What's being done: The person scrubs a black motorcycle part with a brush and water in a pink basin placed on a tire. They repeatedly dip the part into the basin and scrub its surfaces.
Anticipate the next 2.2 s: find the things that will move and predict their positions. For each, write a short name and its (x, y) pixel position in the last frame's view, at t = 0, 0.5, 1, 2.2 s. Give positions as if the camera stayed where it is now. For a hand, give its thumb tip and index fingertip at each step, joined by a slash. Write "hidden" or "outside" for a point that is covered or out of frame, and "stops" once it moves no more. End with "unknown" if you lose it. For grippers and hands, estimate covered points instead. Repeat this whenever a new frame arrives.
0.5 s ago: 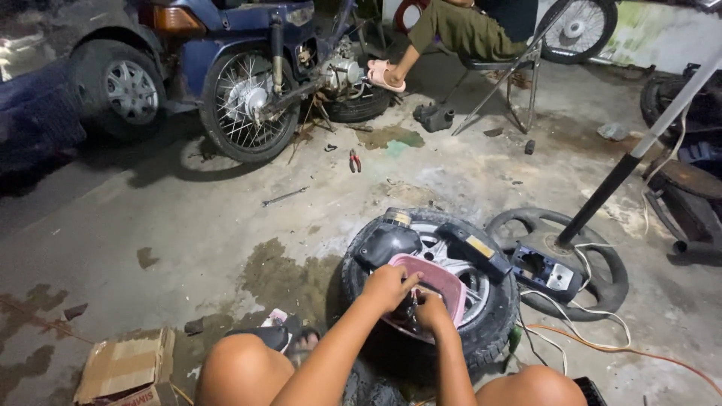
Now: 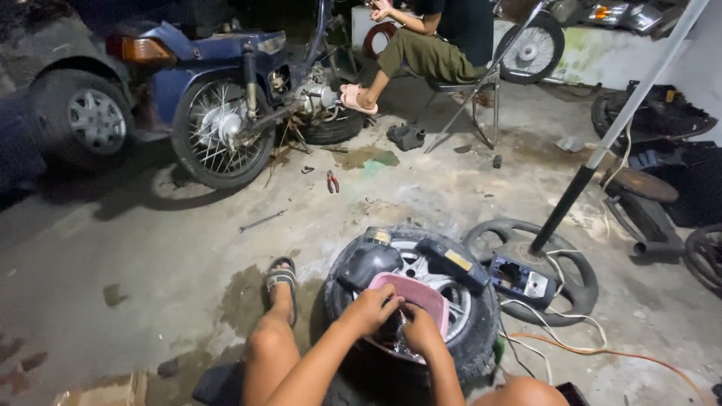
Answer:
black motorcycle part: (396, 317) (381, 316) stops
left hand: (401, 300)/(390, 305) (380, 288)/(373, 284) (386, 295)/(377, 306) (372, 286)/(372, 307)
right hand: (411, 328)/(400, 302) (392, 326)/(386, 297) (398, 334)/(397, 307) (433, 330)/(434, 307)

